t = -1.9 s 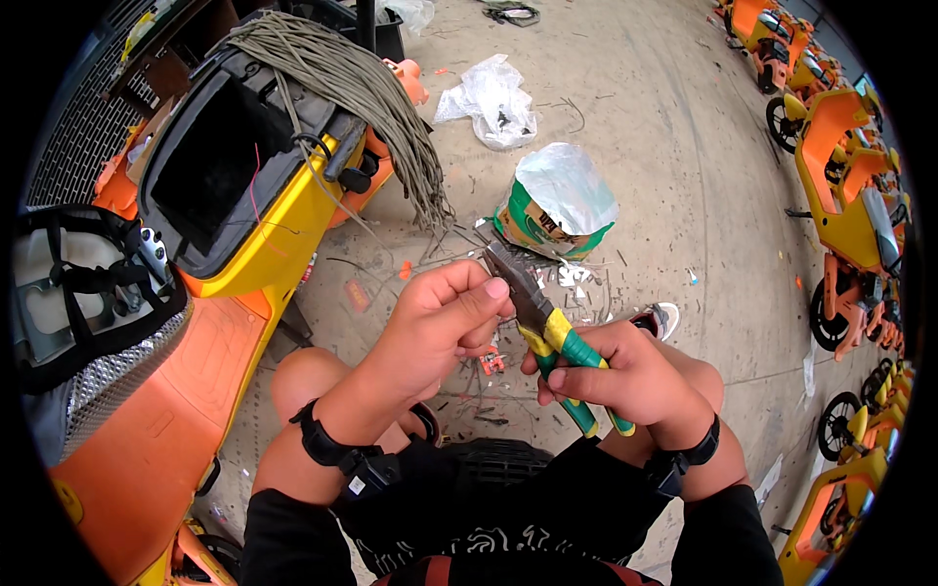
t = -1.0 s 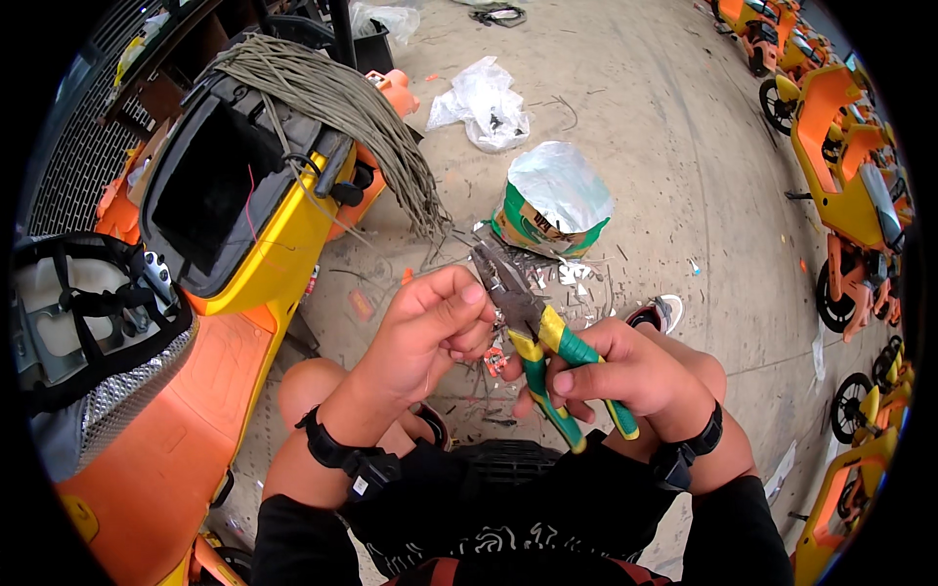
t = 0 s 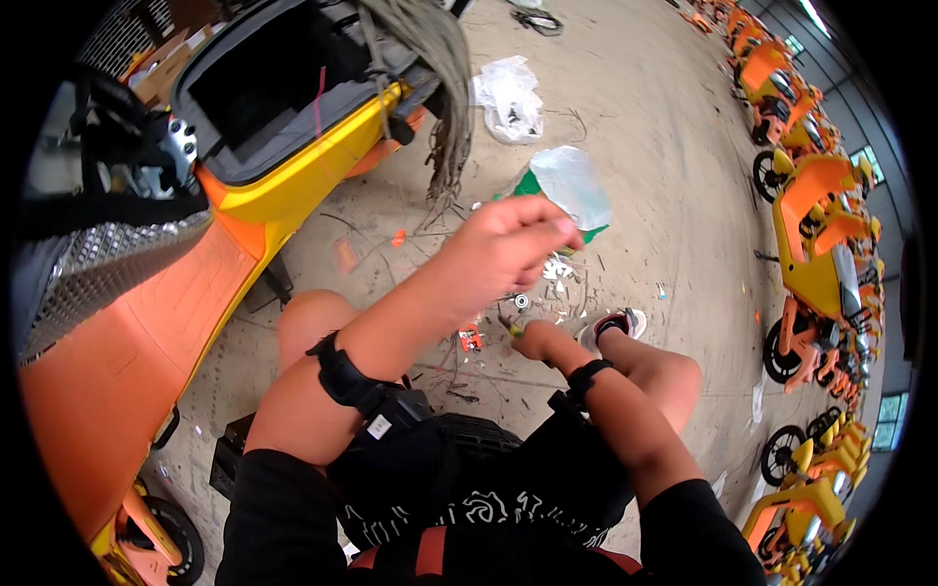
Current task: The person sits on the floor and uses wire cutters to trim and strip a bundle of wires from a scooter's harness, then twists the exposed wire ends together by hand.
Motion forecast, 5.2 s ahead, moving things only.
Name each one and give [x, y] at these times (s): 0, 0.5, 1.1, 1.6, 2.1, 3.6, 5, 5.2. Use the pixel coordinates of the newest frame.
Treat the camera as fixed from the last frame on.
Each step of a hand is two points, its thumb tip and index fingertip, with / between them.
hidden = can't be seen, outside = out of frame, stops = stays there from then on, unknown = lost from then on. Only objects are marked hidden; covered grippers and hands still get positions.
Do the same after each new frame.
green and yellow wire cutters: [514, 330] [486, 367] [484, 379] stops
thin wire strands with stripped ends: [569, 249] [548, 265] [564, 257] [557, 279] [560, 290] [558, 267] [563, 267] [566, 270]
left hand: [566, 226]/[572, 248] [559, 247]/[561, 262] [557, 258]/[554, 284] [557, 273]/[546, 298] [555, 293]/[541, 293] [549, 259]/[544, 276] [551, 259]/[545, 274] [554, 265]/[548, 281]
right hand: [513, 340]/[527, 340] [480, 377]/[491, 376] [599, 230]/[577, 215] [567, 286]/[570, 269] [569, 303]/[575, 290] [567, 289]/[579, 240] [577, 281]/[587, 248] [579, 280]/[586, 264]

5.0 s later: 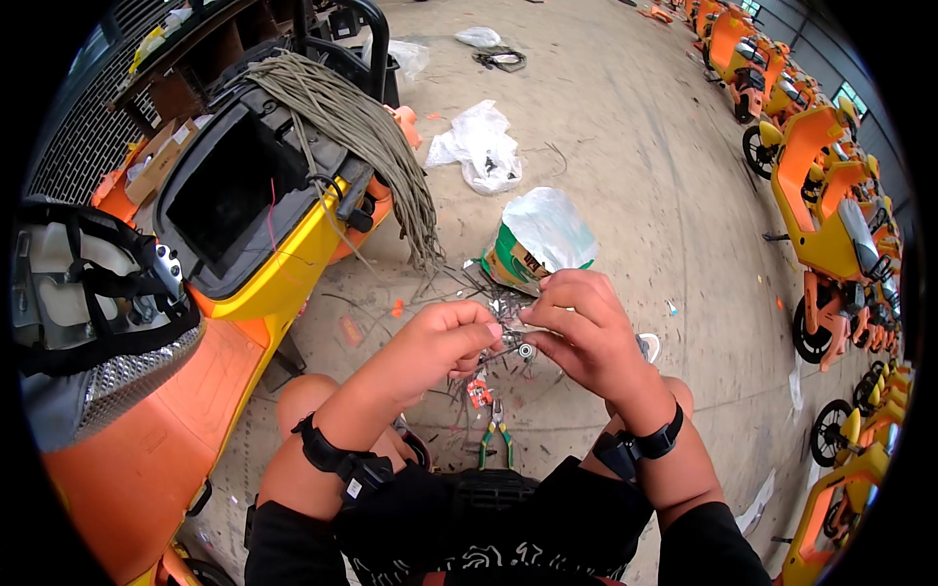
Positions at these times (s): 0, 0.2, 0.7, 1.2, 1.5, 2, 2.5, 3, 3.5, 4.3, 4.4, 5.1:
left hand: [498, 328]/[496, 343] [500, 335]/[498, 350] [505, 342]/[496, 340] [508, 333]/[503, 347] [506, 336]/[503, 350] [505, 354]/[489, 351] [499, 337]/[500, 352] [506, 346]/[497, 350] [491, 330]/[488, 343] [496, 335]/[497, 351] [499, 334]/[498, 350] [491, 330]/[491, 346]
right hand: [533, 343]/[529, 312] [532, 342]/[532, 327] [533, 323]/[530, 340] [539, 345]/[537, 314] [535, 342]/[541, 330] [524, 329]/[534, 353] [530, 345]/[532, 330] [523, 329]/[537, 350] [517, 344]/[524, 311] [529, 343]/[534, 333] [525, 340]/[532, 336] [514, 351]/[516, 325]

